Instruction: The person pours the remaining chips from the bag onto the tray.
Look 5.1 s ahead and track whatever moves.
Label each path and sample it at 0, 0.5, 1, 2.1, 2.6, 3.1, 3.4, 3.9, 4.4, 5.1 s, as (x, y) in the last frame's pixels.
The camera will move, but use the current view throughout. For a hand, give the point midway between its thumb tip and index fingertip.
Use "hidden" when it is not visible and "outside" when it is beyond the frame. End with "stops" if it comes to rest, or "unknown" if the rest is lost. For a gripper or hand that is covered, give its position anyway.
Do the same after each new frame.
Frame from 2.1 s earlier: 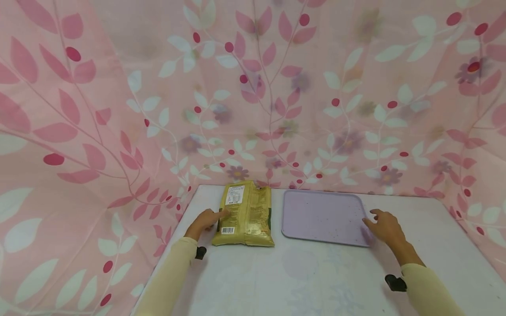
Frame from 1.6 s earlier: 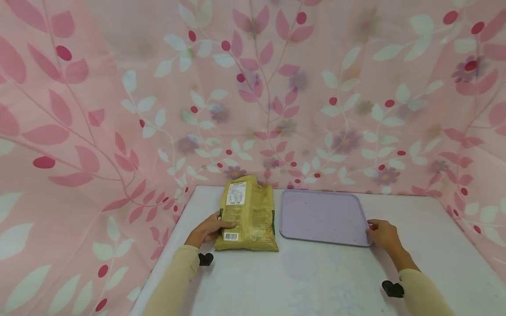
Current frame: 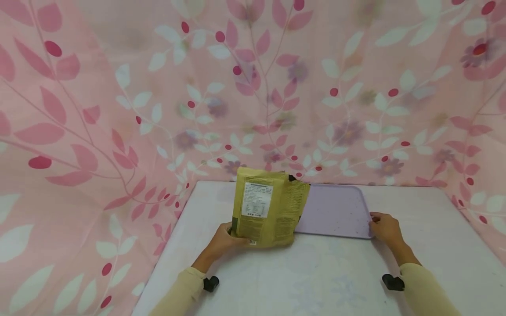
yellow chip bag: (267, 208) (270, 194) (263, 172) (245, 201) (257, 199) (262, 200) (275, 197) (278, 198) (265, 187) (265, 191)
left hand: (247, 236) (243, 216) (233, 196) (211, 200) (233, 211) (235, 205) (244, 203) (260, 216) (245, 194) (246, 195)

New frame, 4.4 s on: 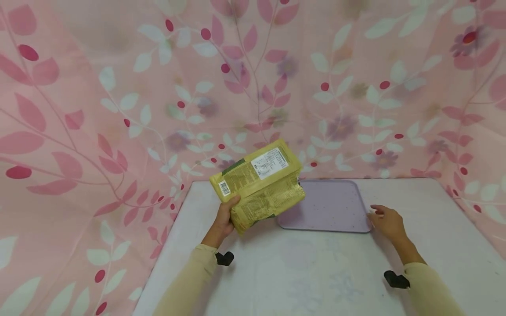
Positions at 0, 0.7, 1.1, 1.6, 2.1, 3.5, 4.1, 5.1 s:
yellow chip bag: (259, 186) (260, 191) (261, 180) (270, 185) (276, 184) (277, 177) (278, 179) (282, 179)
left hand: (239, 194) (241, 195) (243, 187) (254, 187) (260, 185) (261, 180) (262, 182) (266, 181)

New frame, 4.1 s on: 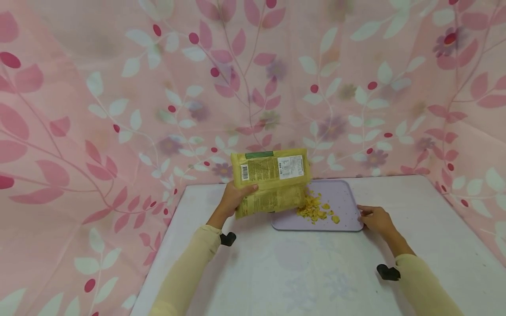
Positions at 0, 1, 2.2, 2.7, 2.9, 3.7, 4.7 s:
yellow chip bag: (270, 181) (274, 181) (275, 175) (276, 176) (276, 177) (276, 171) (283, 171)
left hand: (254, 184) (259, 182) (256, 179) (257, 179) (257, 179) (256, 175) (261, 176)

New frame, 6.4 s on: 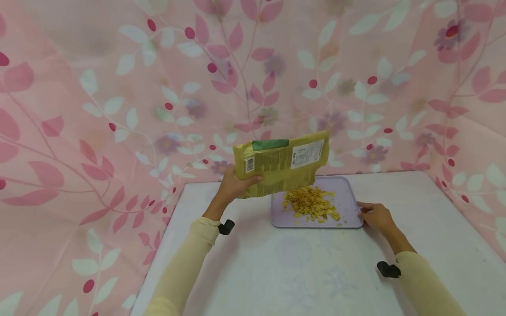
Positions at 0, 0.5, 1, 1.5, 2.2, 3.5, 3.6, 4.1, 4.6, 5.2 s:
yellow chip bag: (281, 166) (282, 169) (285, 173) (283, 170) (282, 162) (289, 176) (288, 175) (290, 172) (288, 173) (287, 169)
left hand: (258, 173) (260, 176) (261, 177) (260, 176) (260, 175) (266, 181) (264, 179) (267, 177) stops

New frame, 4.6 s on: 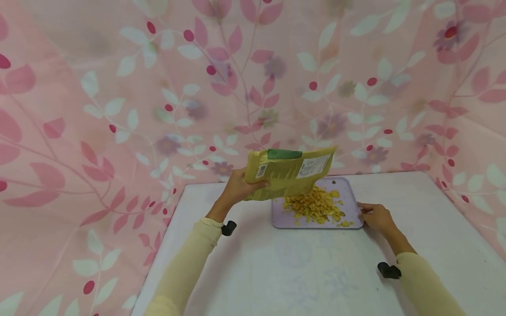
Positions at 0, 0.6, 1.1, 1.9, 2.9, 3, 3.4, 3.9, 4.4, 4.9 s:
yellow chip bag: (288, 174) (287, 170) (286, 170) (278, 151) (273, 142) (276, 149) (289, 174) (252, 159) (230, 183) (231, 200)
left hand: (265, 178) (265, 176) (263, 175) (257, 168) (252, 162) unknown

